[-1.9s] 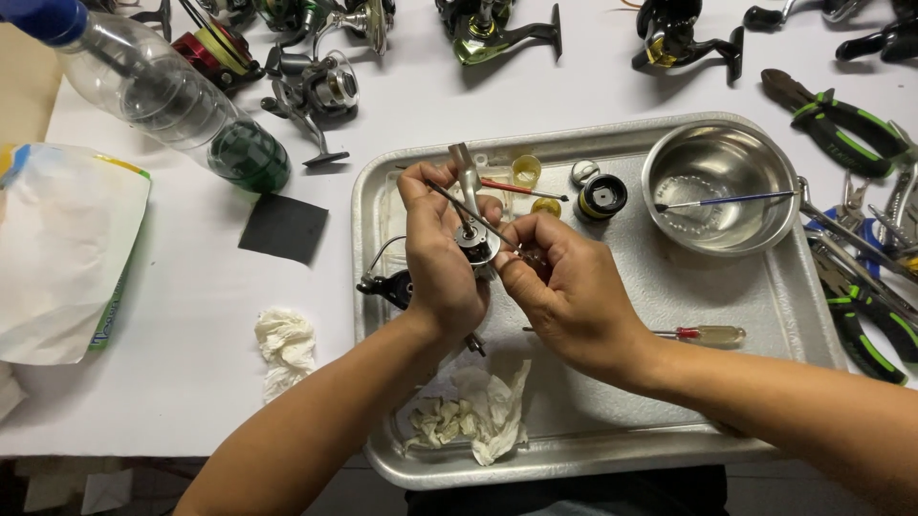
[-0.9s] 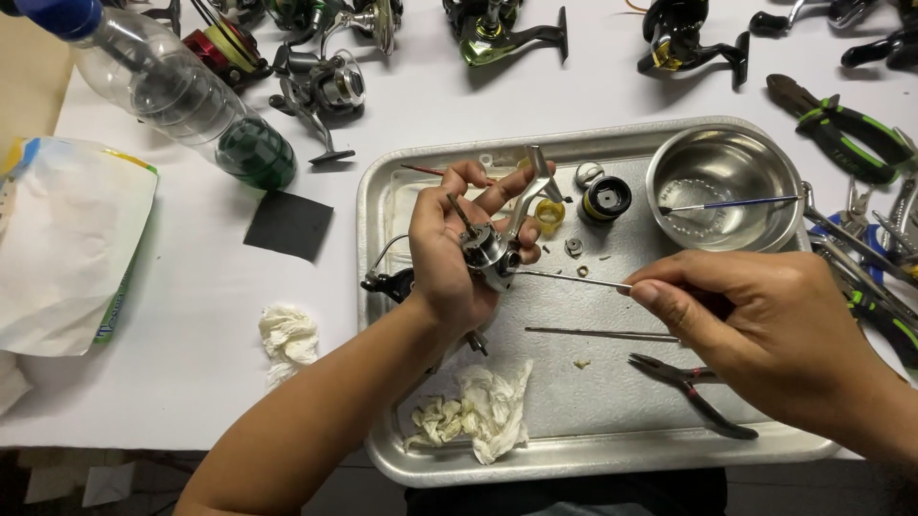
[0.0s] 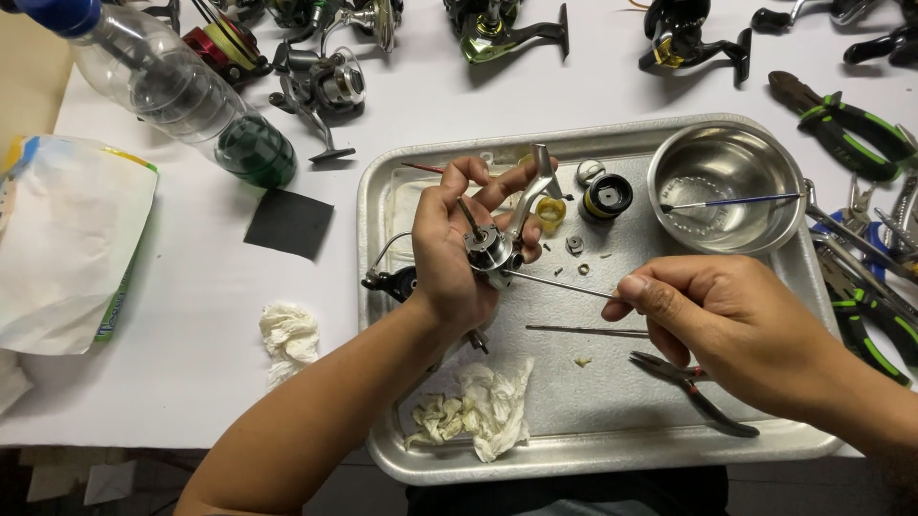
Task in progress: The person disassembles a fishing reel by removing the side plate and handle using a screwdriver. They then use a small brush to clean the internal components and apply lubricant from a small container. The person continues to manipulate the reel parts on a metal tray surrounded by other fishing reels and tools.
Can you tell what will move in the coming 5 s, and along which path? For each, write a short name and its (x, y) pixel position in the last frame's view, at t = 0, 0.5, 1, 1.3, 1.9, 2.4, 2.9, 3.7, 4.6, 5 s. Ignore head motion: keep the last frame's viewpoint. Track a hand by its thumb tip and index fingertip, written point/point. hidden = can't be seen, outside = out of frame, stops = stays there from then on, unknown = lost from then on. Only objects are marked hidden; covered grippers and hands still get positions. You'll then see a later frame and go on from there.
silver fishing reel body: (492, 251) (491, 248) (492, 250) (483, 242) (481, 238) (481, 239) (458, 231) (482, 258) (491, 278) (492, 280)
red-handled screwdriver: (620, 298) (627, 292) (569, 229) (526, 232) (535, 227) (527, 230) (596, 228) (671, 251) (636, 339) (627, 340)
left hand: (463, 177)/(481, 186) (459, 184)/(474, 185) (463, 188)/(477, 181) (449, 194)/(452, 186) (445, 197)/(446, 186) (445, 197)/(446, 189) (411, 191)/(409, 183) (466, 202)/(488, 170) (490, 246)/(496, 186) (492, 247)/(489, 184)
right hand: (628, 281)/(609, 330) (636, 276)/(621, 323) (544, 272)/(552, 263) (499, 268)/(507, 266) (499, 254)/(504, 252) (500, 253)/(505, 252) (572, 245)/(569, 250) (699, 265)/(669, 255) (659, 326)/(635, 377) (647, 331)/(627, 385)

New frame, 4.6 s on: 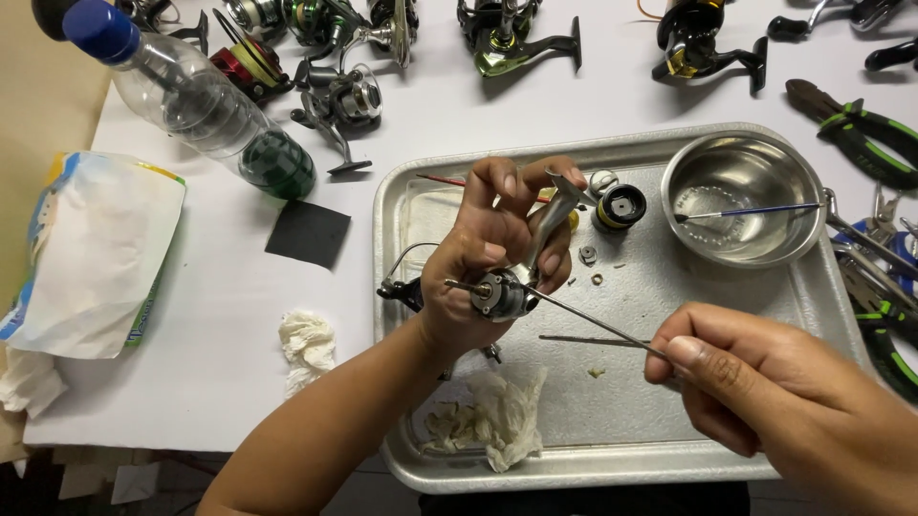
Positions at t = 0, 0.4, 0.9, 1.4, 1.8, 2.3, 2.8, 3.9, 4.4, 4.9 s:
silver fishing reel body: (506, 291) (507, 293) (509, 295) (515, 302) (524, 307) (524, 313) (525, 317) (588, 312) (631, 280) (629, 288)
red-handled screwdriver: (653, 351) (643, 352) (644, 363) (649, 370) (654, 378) (651, 381) (660, 384) (598, 268) (657, 222) (678, 237)
left hand: (505, 259)/(512, 201) (507, 261)/(504, 199) (510, 259)/(501, 198) (511, 277)/(490, 218) (512, 286)/(481, 253) (517, 285)/(476, 264) (517, 287)/(476, 279) (561, 328)/(548, 286) (613, 279)/(630, 240) (614, 282)/(629, 244)
right hand: (675, 339)/(652, 390) (663, 344)/(643, 398) (660, 351)/(637, 402) (667, 370)/(647, 407) (677, 380)/(667, 415) (670, 393)/(677, 420) (673, 418)/(675, 381) (585, 329)/(573, 265) (624, 290)/(621, 235) (641, 310)/(634, 244)

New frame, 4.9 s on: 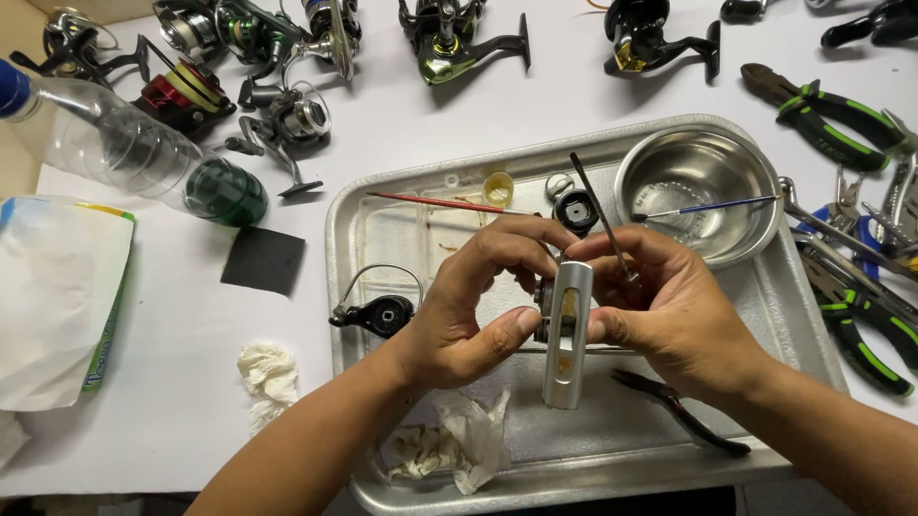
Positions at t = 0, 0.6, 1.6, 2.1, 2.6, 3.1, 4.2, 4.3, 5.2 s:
silver fishing reel body: (564, 311) (473, 281) (440, 317) (439, 322) (446, 320) (441, 326) (437, 320) (433, 319) (436, 305)
red-handled screwdriver: (617, 249) (592, 269) (594, 369) (591, 368) (597, 356) (593, 356) (595, 371) (585, 352) (616, 310)
left hand: (535, 314)/(551, 270) (455, 255)/(481, 248) (438, 272)/(455, 285) (430, 286)/(463, 288) (434, 265)/(464, 292) (416, 282)/(455, 296) (423, 282)/(445, 291) (415, 278)/(438, 284) (426, 259)/(439, 266)
right hand: (583, 330)/(576, 258) (593, 299)/(553, 280) (617, 370)/(575, 398) (603, 370)/(565, 396) (611, 357)/(586, 395) (611, 363)/(583, 383) (600, 365)/(563, 333) (574, 370)/(586, 344) (593, 328)/(644, 310)

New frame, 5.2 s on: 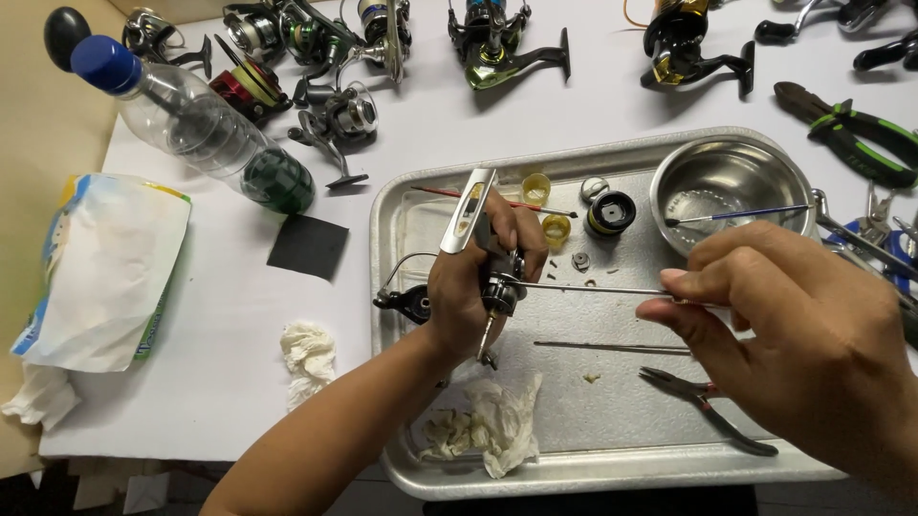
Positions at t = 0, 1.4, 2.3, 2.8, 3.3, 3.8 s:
red-handled screwdriver: (668, 294) (658, 310) (664, 321) (663, 301) stops
right hand: (646, 311)/(696, 294) (660, 337)/(664, 306) (685, 316)/(673, 345) (654, 338)/(676, 276) (664, 313)/(669, 293) (657, 310)/(684, 299)

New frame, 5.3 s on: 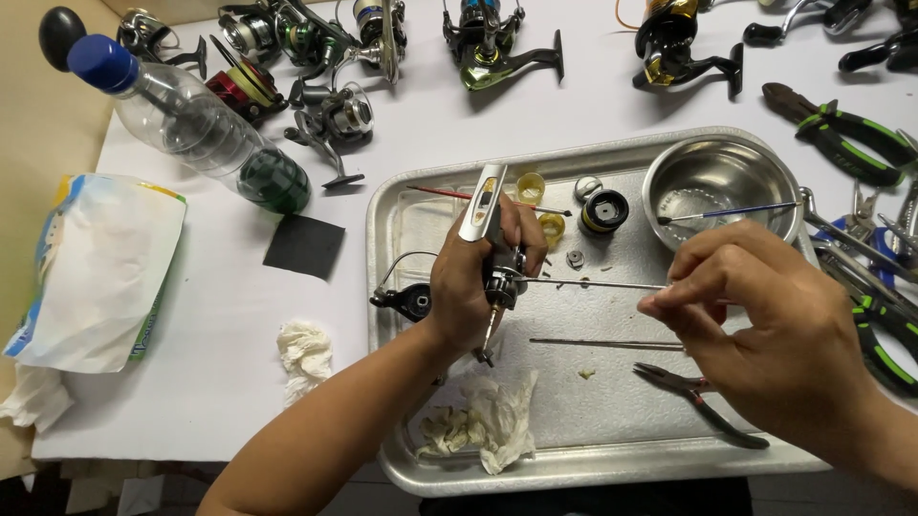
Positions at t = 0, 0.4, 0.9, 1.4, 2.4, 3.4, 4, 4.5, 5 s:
silver fishing reel body: (502, 275) (502, 273) (499, 270) (499, 268) (503, 257) (507, 255) (507, 252) (429, 218) (407, 204)
red-handled screwdriver: (663, 288) (666, 286) (660, 281) (662, 277) (566, 226) (532, 250) (541, 257) (573, 267) (554, 275)
left hand: (493, 231)/(508, 244) (495, 226)/(507, 241) (493, 231)/(504, 235) (493, 223)/(504, 235) (496, 215)/(519, 230) (513, 221)/(516, 224) (505, 211)/(514, 216) (396, 197)/(419, 185) (366, 184)/(387, 175)
right hand: (648, 299)/(668, 306) (654, 301)/(677, 300) (667, 291)/(674, 262) (641, 294)/(680, 267) (552, 259)/(541, 242) (525, 243)/(524, 221) (541, 247)/(540, 232) (575, 280)/(569, 269) (549, 282)/(536, 270)

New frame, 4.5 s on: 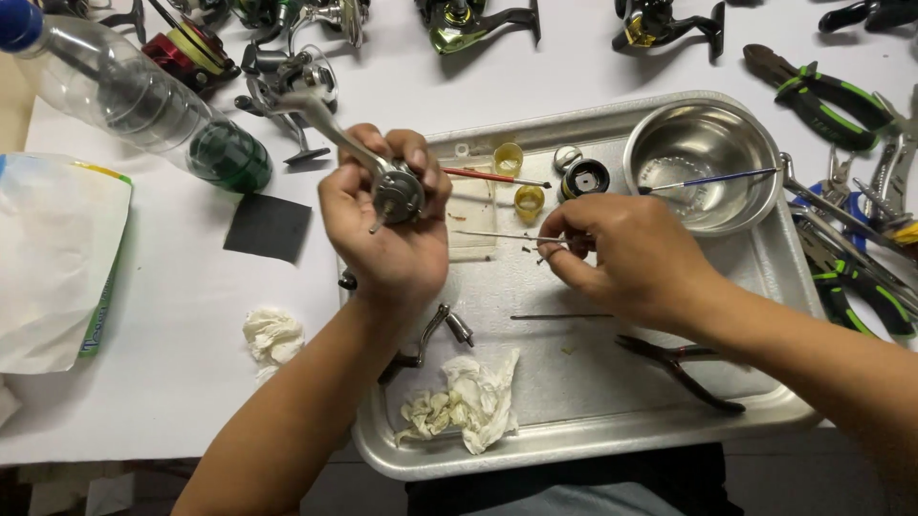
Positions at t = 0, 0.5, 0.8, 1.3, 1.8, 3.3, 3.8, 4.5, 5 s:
silver fishing reel body: (397, 191) (372, 176) (388, 175) (433, 184) (464, 202) (547, 226) (556, 223) (552, 221) (548, 210)
red-handled screwdriver: (552, 239) (529, 247) (615, 230) (675, 261) (666, 263) (681, 221) stops
left hand: (359, 168)/(383, 154) (325, 154)/(348, 143) (357, 146)/(375, 140) (419, 146)/(438, 148) (448, 148)/(482, 170) (505, 200)/(567, 170) (526, 201)/(555, 182) (511, 187)/(573, 197) (501, 187)/(592, 219)
right hand: (555, 253)/(548, 242) (528, 256)/(514, 245) (634, 238)/(620, 236) (684, 273)/(682, 260) (657, 264)/(670, 248) (571, 271)/(573, 189) (589, 254)/(593, 205) (594, 244)/(581, 205) (589, 262)/(608, 183)

